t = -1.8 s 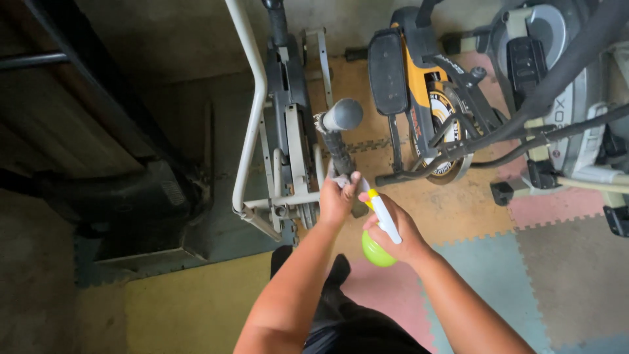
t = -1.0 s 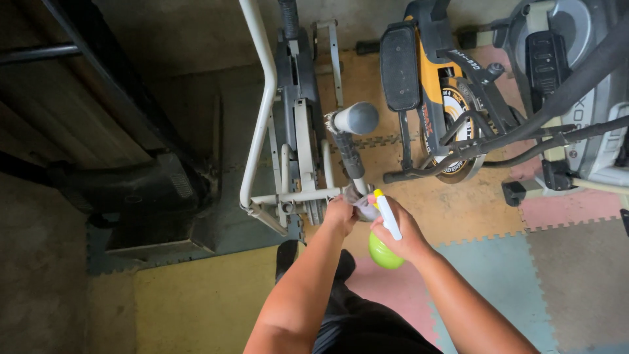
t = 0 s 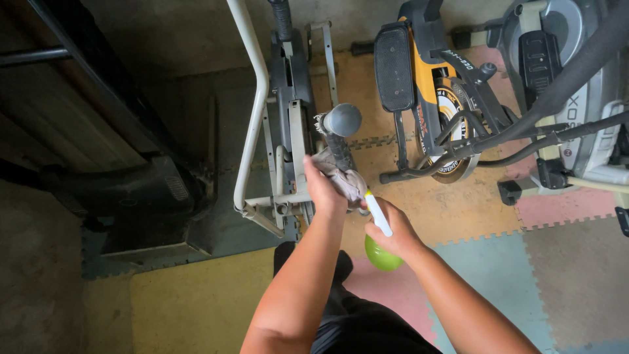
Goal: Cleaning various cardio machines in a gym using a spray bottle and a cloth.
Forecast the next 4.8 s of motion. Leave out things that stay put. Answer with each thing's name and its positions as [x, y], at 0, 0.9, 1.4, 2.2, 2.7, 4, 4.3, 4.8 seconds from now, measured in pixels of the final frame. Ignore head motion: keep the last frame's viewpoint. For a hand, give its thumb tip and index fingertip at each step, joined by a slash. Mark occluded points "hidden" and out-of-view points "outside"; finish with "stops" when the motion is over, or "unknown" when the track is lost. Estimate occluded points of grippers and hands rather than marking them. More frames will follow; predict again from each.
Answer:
green spray bottle with white trigger head: [381, 239] [384, 241] [384, 234] [390, 238] [392, 235] [397, 239] [392, 230] [376, 224]
pale gray cleaning cloth: [342, 179] [347, 194] [344, 184] [345, 186] [350, 189] [324, 191] [336, 197] [322, 158]
white handlebar with black taped section: [339, 152] [338, 171] [337, 170] [328, 163] [341, 174] [308, 162] [319, 165] [324, 158]
left hand: [307, 159]/[323, 152] [359, 189]/[356, 183] [359, 181]/[354, 177] [360, 186]/[356, 187] [366, 184]/[359, 181] [337, 181]/[326, 175] [349, 194]/[341, 187] [356, 153]/[318, 133]
right hand: [370, 225]/[363, 205] [373, 232]/[366, 210] [376, 225]/[372, 202] [381, 228]/[377, 204] [381, 226]/[376, 201] [382, 232]/[367, 214] [380, 223]/[367, 203] [367, 218]/[359, 196]

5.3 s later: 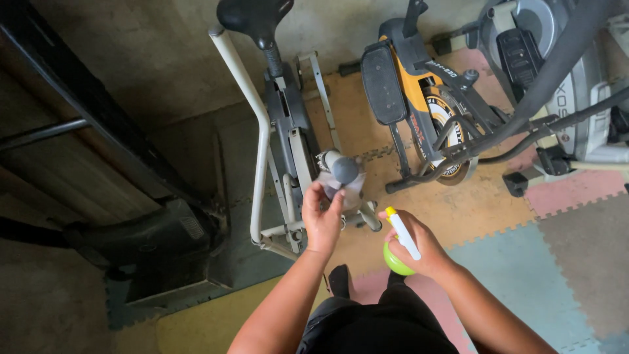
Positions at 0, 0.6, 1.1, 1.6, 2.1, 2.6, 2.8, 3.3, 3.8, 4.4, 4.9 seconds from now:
green spray bottle with white trigger head: [402, 248] [406, 250] [395, 254] [402, 250] [405, 247] [409, 249] [413, 245] [422, 240] [428, 243] [441, 251] [438, 254]
pale gray cleaning cloth: [342, 187] [341, 179] [354, 197] [340, 179] [338, 167] [377, 157] [380, 149] [375, 143] [416, 126] [444, 147] [386, 187]
white handlebar with black taped section: [340, 181] [338, 174] [346, 184] [346, 185] [344, 173] [377, 155] [382, 146] [379, 138] [404, 139] [424, 162] [403, 156]
left hand: [341, 194]/[328, 188] [341, 181]/[314, 168] [356, 180]/[355, 172] [359, 170]/[348, 162] [356, 160]/[336, 157] [391, 165]/[388, 143] [386, 155]/[370, 137] [386, 154]/[373, 136] [439, 135]/[436, 110] [454, 158]/[453, 123] [397, 201]/[377, 176]
right hand: [394, 241]/[383, 217] [399, 242]/[389, 216] [384, 249]/[371, 226] [395, 245]/[381, 221] [394, 242]/[381, 220] [400, 241]/[388, 219] [403, 239]/[391, 215] [413, 234]/[401, 211] [420, 240]/[405, 217] [433, 246]/[414, 224] [426, 250]/[408, 231]

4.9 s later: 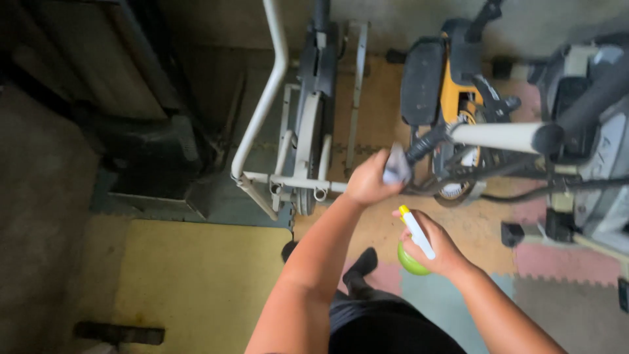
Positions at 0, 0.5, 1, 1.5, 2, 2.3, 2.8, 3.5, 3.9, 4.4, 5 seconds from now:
green spray bottle with white trigger head: [416, 245] [363, 222] [336, 229] [335, 221] [316, 203] [297, 214] [294, 211] [294, 209] [302, 205] [313, 193] [304, 190]
pale gray cleaning cloth: [396, 167] [292, 193] [314, 165] [312, 164] [311, 163] [312, 165] [344, 171] [379, 179] [366, 173] [354, 155] [342, 120]
white handlebar with black taped section: [425, 144] [391, 130] stops
left hand: [401, 185]/[392, 155] [298, 189]/[285, 181] [313, 195]/[321, 174] [307, 197]/[313, 173] [324, 221]/[308, 183] [308, 216]/[295, 189] [298, 214]/[299, 189] [300, 208]/[301, 188] [308, 203]/[313, 183] [324, 178]/[319, 176] [314, 178]/[310, 172]
right hand: [406, 238]/[397, 215] [352, 215]/[346, 191] [328, 224]/[327, 203] [326, 209]/[328, 195] [307, 205]/[319, 180] [319, 206]/[313, 174] [342, 185]/[337, 175] [369, 185]/[378, 185] [370, 178]/[369, 178] [362, 156]/[360, 155] [332, 136]/[332, 127]

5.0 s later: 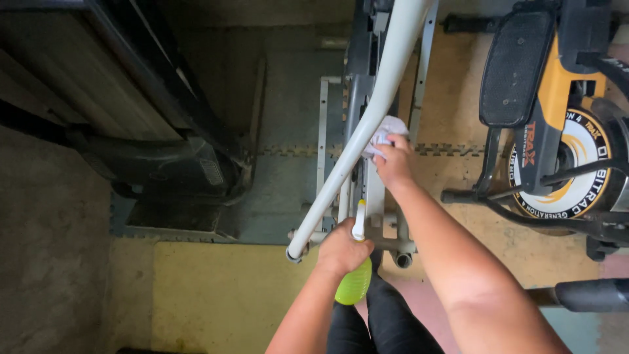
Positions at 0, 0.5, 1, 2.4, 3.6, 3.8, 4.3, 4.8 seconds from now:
green spray bottle with white trigger head: [356, 259] [355, 251] [348, 273] [339, 297] [354, 272] [355, 262] [348, 247] [345, 247]
pale gray cleaning cloth: [387, 136] [379, 172] [380, 188] [366, 215] [392, 162] [396, 199] [369, 158] [371, 109]
left hand: [369, 243]/[358, 225] [370, 238]/[358, 216] [360, 263]/[351, 239] [350, 291]/[345, 261] [369, 262]/[362, 237] [369, 251]/[362, 228] [364, 233]/[354, 215] [359, 236]/[345, 215]
right hand: [376, 159]/[375, 147] [379, 192]/[379, 181] [388, 209]/[377, 194] [371, 236]/[357, 222] [384, 179]/[380, 172] [393, 221]/[387, 206] [365, 178]/[355, 161] [347, 116]/[352, 116]

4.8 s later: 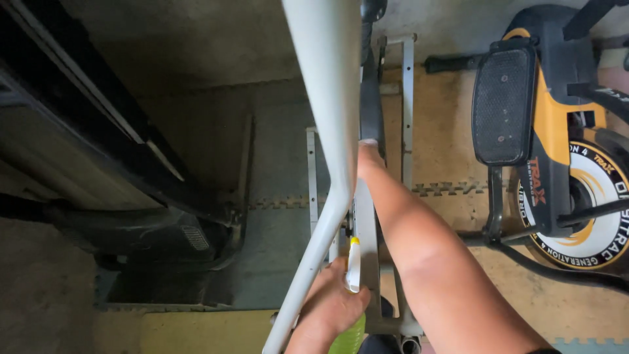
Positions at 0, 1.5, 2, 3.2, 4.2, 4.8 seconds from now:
green spray bottle with white trigger head: [350, 303] outside outside outside [304, 353] [309, 353]
pale gray cleaning cloth: [369, 145] [357, 197] [346, 264] [358, 251] [344, 261] [365, 237]
left hand: [364, 290]/[347, 264] outside/[343, 323] outside/[310, 322] [310, 351]/[305, 326] [321, 347]/[322, 315] [326, 348]/[324, 312]
right hand: [344, 154]/[350, 152] [348, 197]/[353, 188] [364, 278]/[357, 269] [351, 281]/[344, 266] [343, 291]/[338, 276] [355, 259]/[368, 247]

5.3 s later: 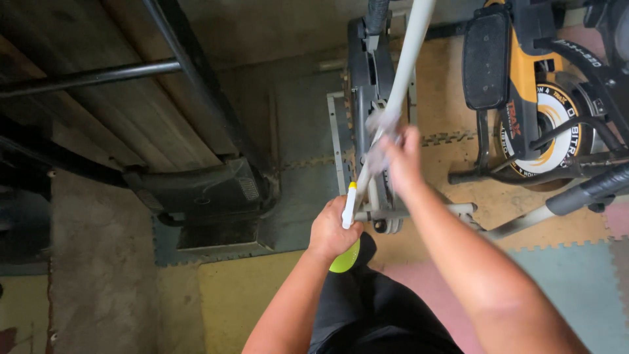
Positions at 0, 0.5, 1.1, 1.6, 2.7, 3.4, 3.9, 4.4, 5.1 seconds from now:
green spray bottle with white trigger head: [345, 234] [343, 234] [325, 223] [315, 221] [326, 210] [325, 201] [326, 176] [324, 167] [322, 162]
pale gray cleaning cloth: [381, 138] [347, 189] [367, 178] [372, 188] [362, 190] [370, 131] [385, 92] [431, 72] [392, 33]
plain white bent handlebar: [395, 103] [396, 104] [393, 113] [385, 116] [382, 114] [378, 120] [357, 113] [362, 121] [346, 101]
left hand: [357, 223]/[353, 203] [357, 226]/[353, 206] [339, 221]/[345, 195] [329, 220]/[338, 198] [342, 206]/[347, 184] [340, 195]/[344, 180] [342, 173]/[349, 149] [341, 164]/[352, 137] [338, 157]/[347, 128]
right hand: [384, 141]/[394, 132] [372, 194]/[359, 193] [385, 184]/[378, 185] [354, 211]/[362, 193] [349, 217]/[359, 201] [373, 144]/[378, 133] [390, 103]/[396, 94] [406, 81]/[435, 76] [365, 58]/[413, 17]

